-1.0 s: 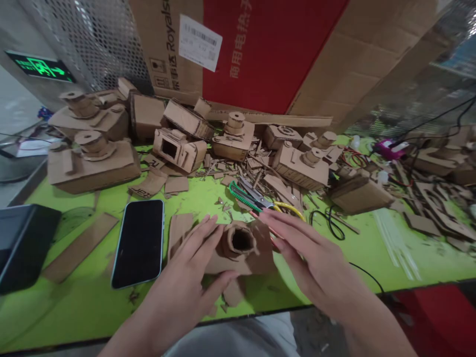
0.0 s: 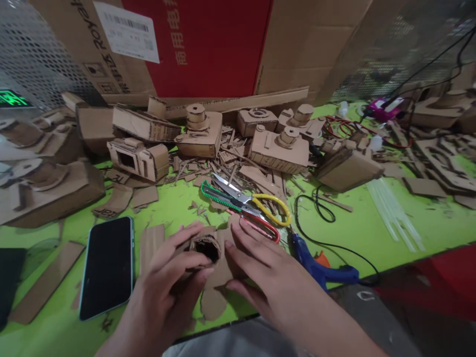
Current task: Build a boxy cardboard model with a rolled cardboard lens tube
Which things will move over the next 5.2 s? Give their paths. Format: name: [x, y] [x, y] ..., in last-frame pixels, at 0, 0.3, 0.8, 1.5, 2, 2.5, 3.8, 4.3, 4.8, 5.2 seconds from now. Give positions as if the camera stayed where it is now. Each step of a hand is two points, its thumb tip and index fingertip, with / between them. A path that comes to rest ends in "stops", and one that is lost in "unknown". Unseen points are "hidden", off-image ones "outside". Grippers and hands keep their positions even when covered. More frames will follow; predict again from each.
boxy cardboard camera model with open lens tube: [210, 258] [209, 257] [209, 254] [209, 254] [206, 257] [208, 274] [209, 273] [209, 275] [204, 279] [205, 275]
left hand: [199, 267]/[208, 264] [202, 266]/[215, 261] [205, 265]/[213, 249] [205, 262]/[215, 251] [208, 271]/[199, 234] [200, 285]/[201, 254] [191, 284]/[198, 277] [190, 283]/[195, 277] [192, 289]/[181, 263] [194, 291]/[185, 273]
right hand: [230, 277]/[223, 245] [230, 277]/[223, 244] [231, 276]/[224, 243] [232, 272]/[223, 242] [234, 275]/[227, 230] [235, 288]/[231, 237] [235, 287]/[224, 255] [235, 288]/[223, 259] [227, 297]/[219, 262] [227, 291]/[221, 264]

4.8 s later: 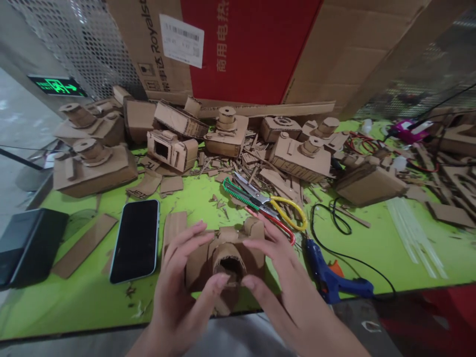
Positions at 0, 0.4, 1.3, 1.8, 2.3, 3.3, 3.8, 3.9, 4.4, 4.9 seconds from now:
boxy cardboard camera model with open lens tube: [225, 261] [226, 258] [233, 253] [227, 248] [225, 248] [223, 242] stops
blue hot glue gun: [329, 278] [329, 278] [329, 278] [329, 278] [329, 278] [356, 298] [390, 260] [379, 258] [357, 261] [357, 256]
left hand: [215, 266]/[211, 240] [217, 268]/[214, 250] [211, 265]/[209, 229] [214, 252]/[216, 230] [214, 248]/[213, 228] [204, 251]/[193, 221] [165, 289]/[155, 259] [152, 301]/[143, 267] [129, 301]/[134, 290] [187, 279]/[181, 243]
right hand: [249, 278]/[244, 245] [248, 273]/[244, 248] [246, 264]/[246, 228] [238, 266]/[236, 229] [236, 264]/[233, 228] [395, 315]/[370, 291] [400, 282]/[397, 267] [387, 282]/[384, 266] [358, 276]/[365, 263] [254, 258]/[248, 247]

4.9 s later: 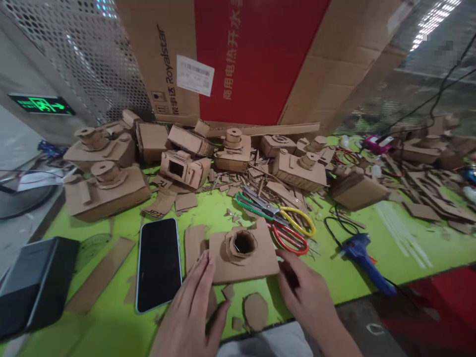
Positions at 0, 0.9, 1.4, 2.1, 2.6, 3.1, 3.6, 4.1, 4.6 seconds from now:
long cardboard strip: hidden hidden hidden hidden hidden hidden [296, 189] [301, 185] [267, 224]
left hand: [220, 296]/[215, 257] [237, 249]/[226, 230] [239, 248]/[227, 231] [180, 220]/[171, 206] [177, 217]/[170, 212] [176, 219]/[171, 216] [177, 220]/[172, 217] [183, 216]/[175, 206] [261, 225]/[255, 215]
right hand: [280, 266]/[271, 256] [285, 269]/[273, 250] [286, 267]/[273, 251] [281, 266]/[267, 253] [303, 241]/[289, 231] [283, 193]/[284, 188] [296, 192]/[297, 187] [314, 189]/[294, 188] [286, 227]/[269, 217]

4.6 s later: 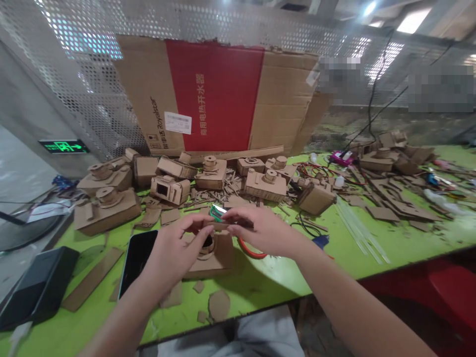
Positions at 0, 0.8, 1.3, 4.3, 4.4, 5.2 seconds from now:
long cardboard strip: [217, 226] [207, 252] [212, 260] [237, 293] [227, 284] [194, 227]
left hand: [210, 226]/[210, 220] [194, 260]/[191, 267] [199, 271]/[199, 290] unknown
right hand: [229, 227]/[220, 222] [226, 244]/[234, 239] [235, 253]/[234, 250] [224, 296]/[239, 335] [219, 289]/[235, 319] [213, 226]/[213, 229]

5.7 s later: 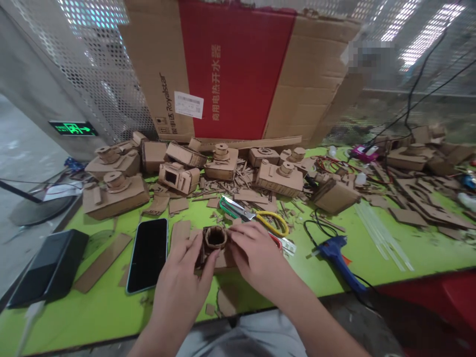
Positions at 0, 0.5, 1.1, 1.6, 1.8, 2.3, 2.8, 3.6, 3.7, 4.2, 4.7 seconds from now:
long cardboard strip: [214, 227] [204, 232] [243, 188] hidden hidden hidden hidden hidden hidden hidden hidden
short wide cardboard scrap: hidden hidden hidden hidden [258, 154] [212, 176] [218, 187] stops
narrow cardboard strip: hidden hidden hidden hidden hidden hidden hidden [254, 168] [246, 182] [222, 210] [212, 233]
left hand: [213, 252]/[202, 232] [195, 245]/[195, 234] [238, 188]/[239, 187] [255, 177]/[253, 170] [249, 162]/[249, 153] [206, 188]/[204, 172] [197, 193]/[201, 187] [202, 192]/[203, 191] [206, 190]/[206, 186] [207, 209]/[205, 212] [197, 240]/[198, 227]
right hand: [232, 242]/[222, 240] [242, 242]/[235, 228] [257, 238]/[250, 231] [257, 238]/[251, 234] [256, 239]/[250, 235] [275, 206]/[269, 206] [263, 196]/[269, 191] [254, 178]/[250, 187] [245, 185]/[241, 194] [242, 214]/[235, 213] [238, 233]/[228, 233]

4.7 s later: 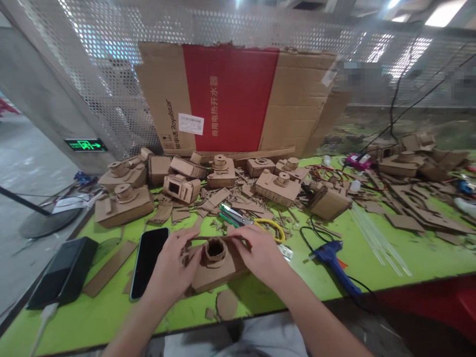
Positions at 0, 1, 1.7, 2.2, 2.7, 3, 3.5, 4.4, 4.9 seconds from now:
boxy cardboard camera model with open lens tube: [216, 263] [218, 274] [221, 276] [223, 278] [224, 281] stops
narrow cardboard strip: [212, 238] [215, 250] [218, 253] [220, 253] [209, 272] [209, 270] [209, 268] [211, 272] [213, 272]
left hand: [199, 244]/[200, 233] [202, 264]/[209, 249] [218, 273]/[214, 253] [219, 274]/[213, 253] [201, 306]/[204, 284] [201, 303]/[216, 291] [214, 297]/[215, 296] [220, 286]/[209, 295] [224, 282]/[213, 292]
right hand: [236, 238]/[227, 238] [242, 263]/[225, 256] [239, 260]/[227, 261] [244, 271]/[226, 266] [246, 270]/[234, 270] [244, 269]/[233, 270] [244, 270]/[233, 270] [244, 274]/[237, 263] [242, 281]/[236, 270]

